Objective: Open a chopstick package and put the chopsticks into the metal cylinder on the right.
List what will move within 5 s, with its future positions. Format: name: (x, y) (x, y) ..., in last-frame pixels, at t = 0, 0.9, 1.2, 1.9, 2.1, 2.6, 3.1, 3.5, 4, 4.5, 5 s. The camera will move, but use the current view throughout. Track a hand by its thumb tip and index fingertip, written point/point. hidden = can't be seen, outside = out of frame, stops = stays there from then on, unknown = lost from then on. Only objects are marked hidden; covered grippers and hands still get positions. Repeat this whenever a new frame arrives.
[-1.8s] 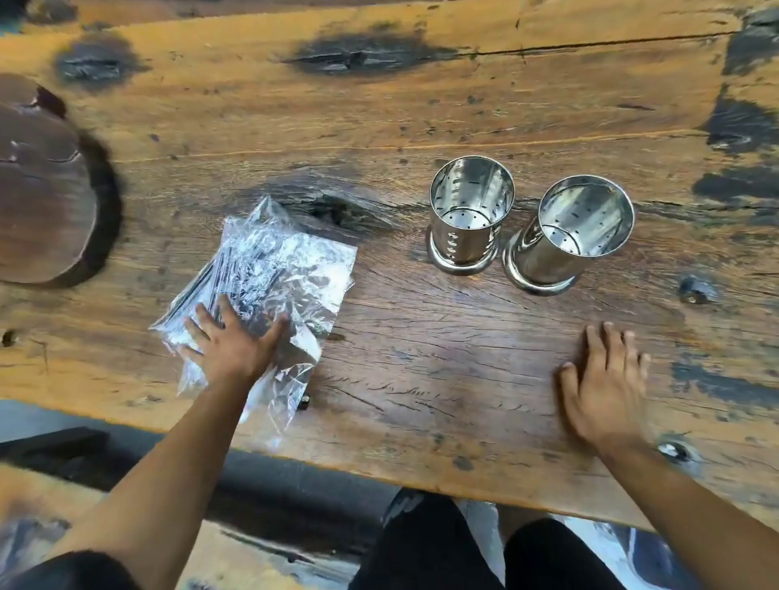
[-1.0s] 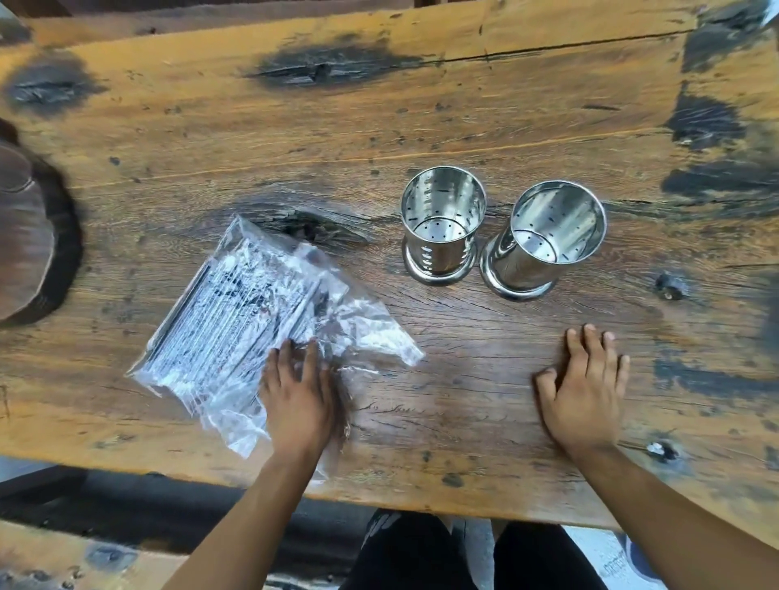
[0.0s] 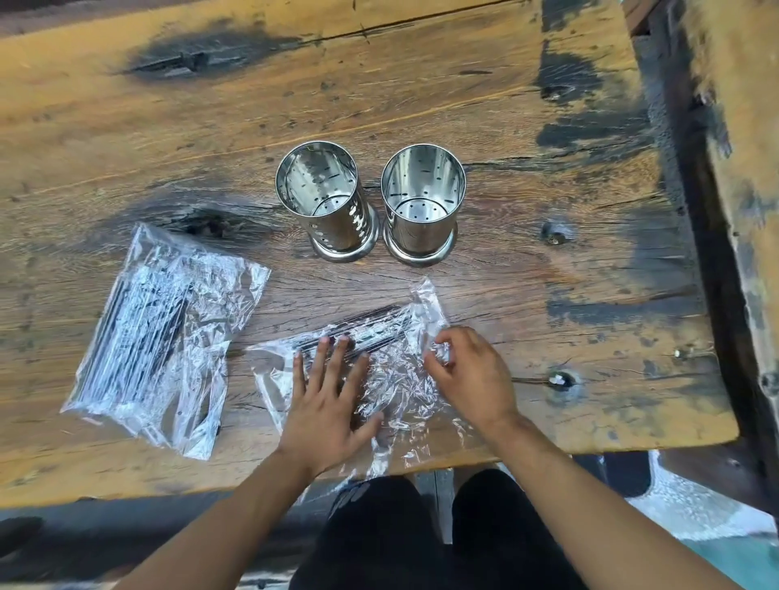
clear plastic bag: (363, 383) (354, 390) (353, 390) (353, 391) (353, 390) (354, 387) (356, 387) (358, 384) (359, 385) (355, 367) (361, 383)
left hand: (379, 408)/(360, 353) (364, 356)/(332, 314) (364, 358)/(333, 312) (365, 358)/(333, 314) (364, 359)/(333, 314) (335, 356)/(322, 310) (309, 360)/(278, 320) (384, 352)/(366, 308) stops
right hand: (428, 352)/(439, 340) (422, 314)/(441, 325) (417, 307)/(440, 331) (434, 301)/(441, 324) (415, 310)/(435, 332) (422, 345)/(432, 307) (439, 341)/(448, 297) (429, 320)/(448, 328) (427, 322)/(443, 336) (463, 314)/(473, 327) (444, 358)/(466, 382)

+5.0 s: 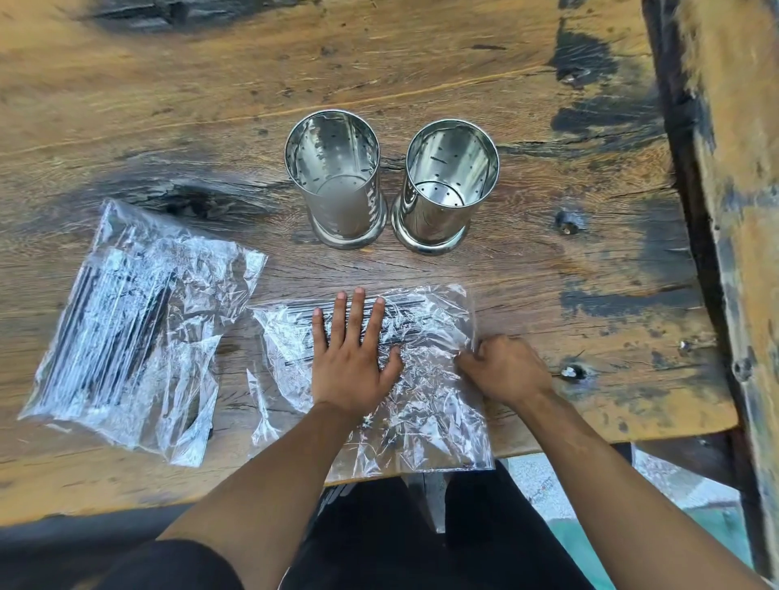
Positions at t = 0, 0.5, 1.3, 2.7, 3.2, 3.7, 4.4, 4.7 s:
bundle of dark brown chopsticks: (358, 321) (357, 323) (357, 324) (351, 322) (363, 334) (367, 335) (376, 339) (389, 347)
left hand: (394, 346)/(372, 298) (394, 346)/(372, 298) (393, 345)/(373, 298) (341, 321)/(326, 284) (354, 332)/(341, 302) (360, 339)/(348, 307) (360, 340)/(348, 309) (366, 342)/(349, 308)
right hand: (458, 352)/(481, 377) (452, 363)/(490, 396) (483, 379)/(483, 377) (402, 344)/(397, 297) (399, 333)/(395, 310) (403, 333)/(400, 326) (400, 350)/(399, 319) (413, 352)/(431, 342)

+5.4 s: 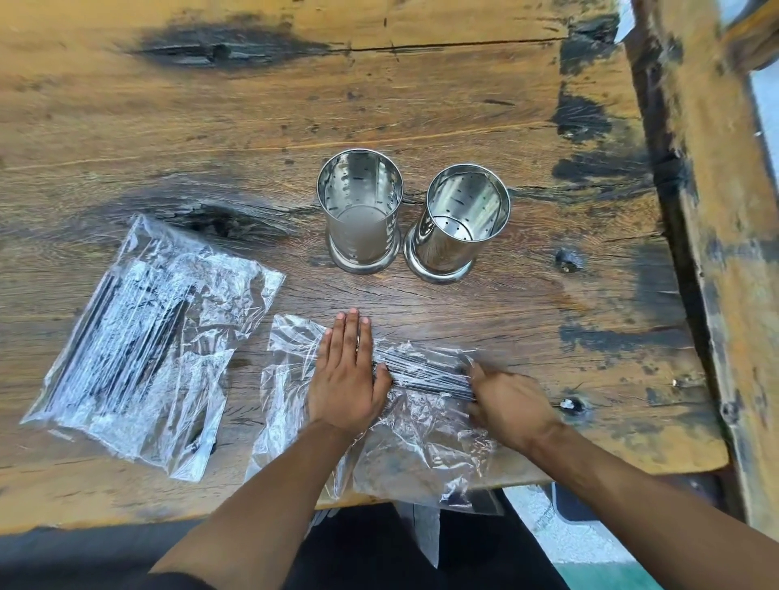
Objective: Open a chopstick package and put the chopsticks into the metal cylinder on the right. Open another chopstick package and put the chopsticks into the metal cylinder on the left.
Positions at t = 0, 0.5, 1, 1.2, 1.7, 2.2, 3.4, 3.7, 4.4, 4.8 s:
clear plastic bag: (375, 408) (375, 407) (359, 388) (355, 387) (346, 395) (344, 402) (91, 390) (35, 344) (129, 174) (131, 177)
clear plastic bag: (156, 346) (156, 346) (156, 346) (156, 346) (156, 346) (156, 346) (186, 336) (200, 335) (281, 397) (315, 405)
bundle of dark brown chopsticks: (432, 375) (438, 375) (512, 298) (535, 249) (468, 217) (450, 200) (488, 211) stops
bundle of black chopsticks: (122, 341) (122, 341) (122, 341) (122, 341) (122, 341) (122, 341) (128, 326) (153, 325) (250, 365) (288, 362)
left hand: (379, 363)/(359, 318) (373, 359)/(344, 318) (345, 357)/(317, 335) (336, 366)/(310, 343) (327, 387)/(303, 364) (312, 382)/(300, 367) (4, 399)/outside outside (140, 171)/(95, 136) (294, 397)/(288, 359)
right hand: (460, 397)/(466, 370) (464, 390)/(477, 382) (536, 336)/(560, 344) (561, 283)/(590, 285) (516, 214)/(516, 218) (450, 238)/(460, 206) (209, 377)/(199, 352) (171, 371)/(124, 324) (271, 422)/(264, 367) (313, 419)/(307, 366)

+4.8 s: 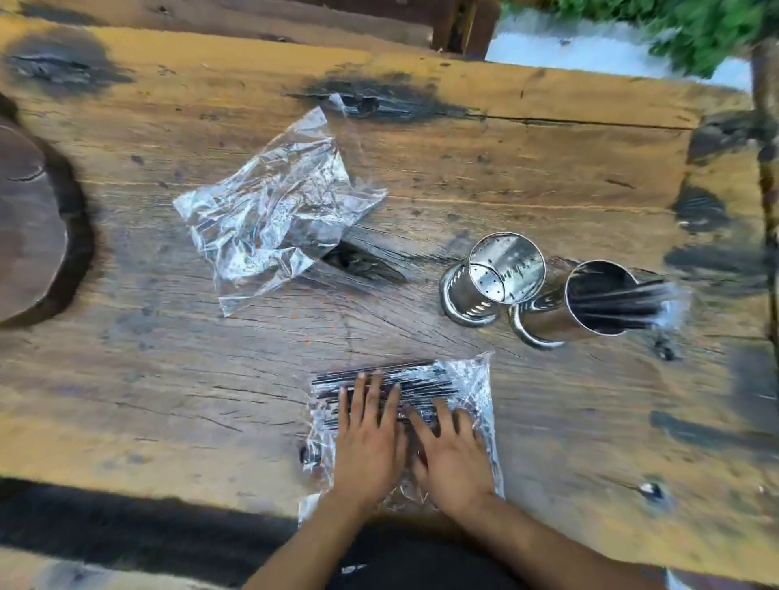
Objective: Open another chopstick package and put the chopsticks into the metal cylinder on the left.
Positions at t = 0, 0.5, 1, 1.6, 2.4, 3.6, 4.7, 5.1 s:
clear plastic bag: (402, 435) (432, 443) (436, 439) (441, 441) (438, 437) (448, 442) (446, 439) (435, 433)
bundle of black chopsticks: (383, 392) (423, 400) (421, 399) (419, 401) (417, 399) (415, 397) (422, 401) (419, 403)
left hand: (399, 432)/(394, 394) (457, 423)/(433, 377) (457, 422)/(434, 374) (451, 423)/(432, 374) (449, 423)/(431, 375) (450, 423)/(431, 376) (447, 404)/(426, 360) (443, 400)/(426, 365)
right hand: (412, 456)/(410, 404) (498, 452)/(506, 429) (516, 436)/(527, 441) (563, 443)/(570, 454) (575, 396)/(575, 406) (556, 437)/(545, 418) unknown

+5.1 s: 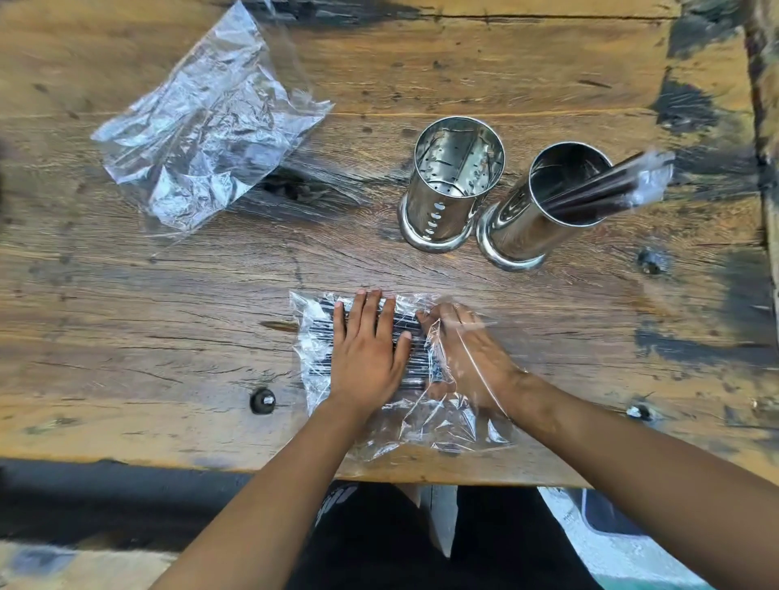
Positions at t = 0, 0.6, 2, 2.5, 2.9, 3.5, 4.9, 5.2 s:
clear plastic bag: (402, 371) (404, 366) (376, 384) (366, 384) (353, 384) (349, 382) (315, 388) (296, 383)
bundle of black chopsticks: (383, 341) (387, 340) (383, 347) (395, 353) (421, 372) (413, 357) (511, 214) (554, 158)
left hand: (405, 329)/(386, 296) (404, 327)/(386, 298) (381, 331)/(364, 302) (365, 329)/(351, 300) (346, 338)/(329, 301) (334, 358)/(312, 318) (370, 379)/(320, 306) (366, 380)/(320, 308)

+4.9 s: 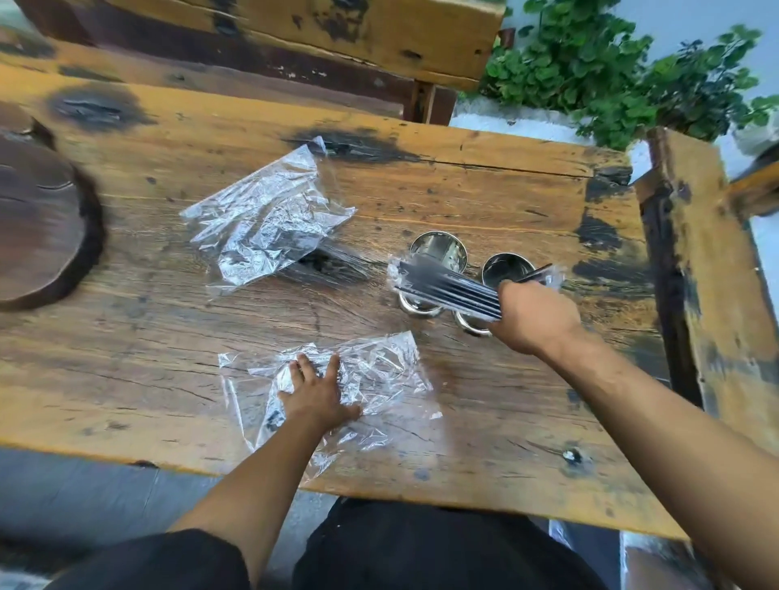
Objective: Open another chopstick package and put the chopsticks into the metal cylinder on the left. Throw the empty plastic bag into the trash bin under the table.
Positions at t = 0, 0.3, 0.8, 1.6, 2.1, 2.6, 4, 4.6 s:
clear plastic bag: (270, 219) (270, 219) (270, 219) (270, 219) (270, 219) (270, 219) (278, 226) (304, 319)
clear plastic bag: (331, 399) (319, 394) (319, 394) (319, 394) (319, 394) (319, 394) (206, 345) (192, 389)
bundle of black chopsticks: (465, 294) (489, 266) (433, 253) (441, 255) (438, 248) (433, 263) hidden (449, 240)
left hand: (365, 409)/(332, 350) (361, 410)/(331, 352) (356, 408)/(332, 353) (342, 407)/(320, 355) (338, 407)/(316, 356) (338, 408)/(313, 357) (266, 375)/(231, 318) (251, 377)/(250, 355)
right hand: (490, 320)/(505, 306) (520, 284)/(528, 276) (462, 248)/(466, 257) (471, 253)/(471, 236) (451, 233)/(454, 223) (422, 257)/(396, 224) (267, 257)/(262, 234) (311, 330)/(295, 313)

